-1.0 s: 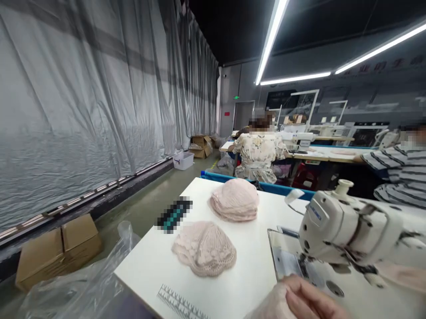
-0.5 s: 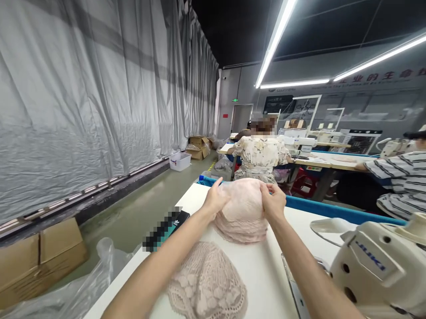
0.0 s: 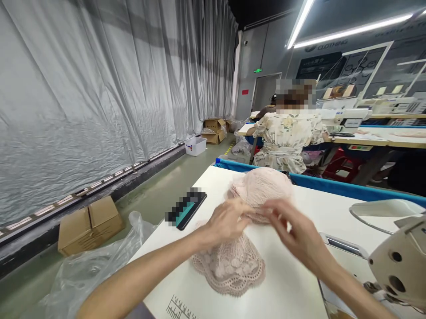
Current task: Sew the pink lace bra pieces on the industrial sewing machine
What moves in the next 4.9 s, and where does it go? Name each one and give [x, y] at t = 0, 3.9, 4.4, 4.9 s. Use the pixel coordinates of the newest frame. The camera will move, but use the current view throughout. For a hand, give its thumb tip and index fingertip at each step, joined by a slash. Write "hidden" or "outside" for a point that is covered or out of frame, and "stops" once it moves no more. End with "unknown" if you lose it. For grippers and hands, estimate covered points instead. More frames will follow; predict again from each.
pink lace panel bunch: [230, 260] [293, 315] [290, 307] outside
left hand: [250, 221]/[259, 215] [234, 262]/[238, 274] outside outside

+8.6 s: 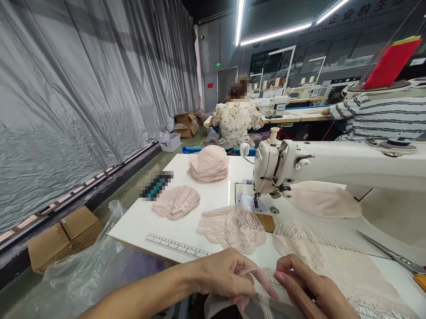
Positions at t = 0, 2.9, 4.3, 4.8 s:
pink lace panel bunch: [313, 253] hidden [317, 228] [321, 229]
sheer pink mesh piece: [263, 292] hidden [313, 210] [319, 213]
smooth pink cup lining: [325, 199] [306, 203] [313, 203] [313, 201]

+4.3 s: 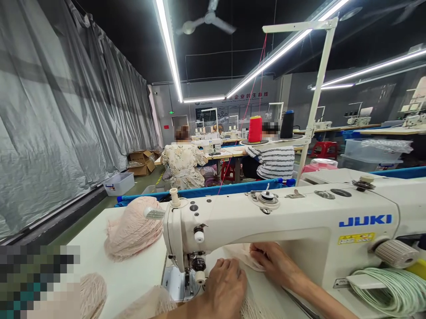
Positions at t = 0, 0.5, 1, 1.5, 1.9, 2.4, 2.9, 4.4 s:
pink lace panel bunch: [252, 307] [254, 307] [241, 312] stops
left hand: [234, 310]/[241, 277] [237, 303]/[248, 268] [247, 273]/[252, 268] [243, 265]/[249, 261] [247, 267]/[251, 262] [255, 265]/[250, 261] [256, 267]/[249, 261] [252, 254]/[250, 259]
right hand: [244, 253]/[246, 252] [250, 256]/[253, 260] [246, 257]/[253, 263] [246, 258]/[252, 265] [246, 258]/[252, 266] [245, 263]/[252, 268] [244, 264]/[252, 269] [246, 258]/[252, 267]

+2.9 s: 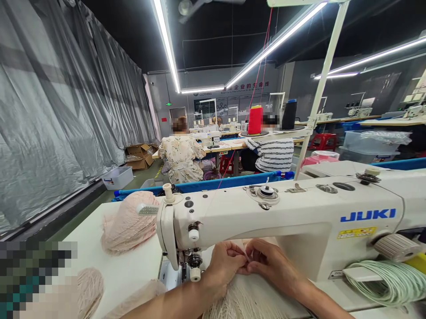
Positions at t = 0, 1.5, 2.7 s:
left hand: [252, 260]/[245, 254] [249, 248]/[246, 252] [245, 250]/[243, 251]
right hand: [240, 257]/[249, 261] [243, 251]/[248, 259] [246, 241]/[246, 238]

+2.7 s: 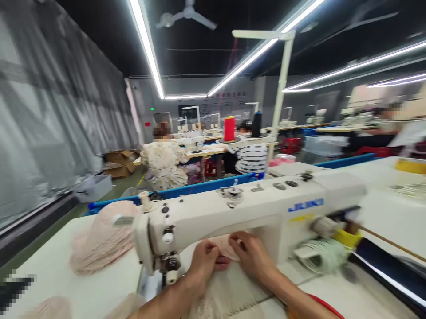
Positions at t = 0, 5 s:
sheer pink mesh piece: [225, 257] [257, 258]
left hand: [220, 248]/[218, 250] [230, 253]/[225, 243]
right hand: [221, 240]/[222, 237] [311, 281]/[285, 268]

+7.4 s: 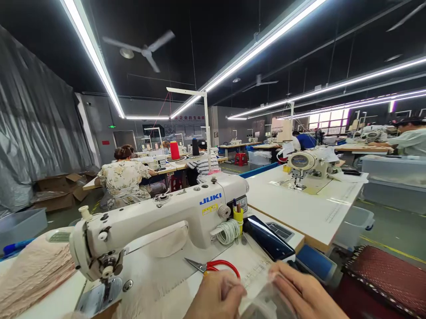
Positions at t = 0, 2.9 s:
right hand: [266, 257]/[270, 277] [270, 260]/[263, 236]

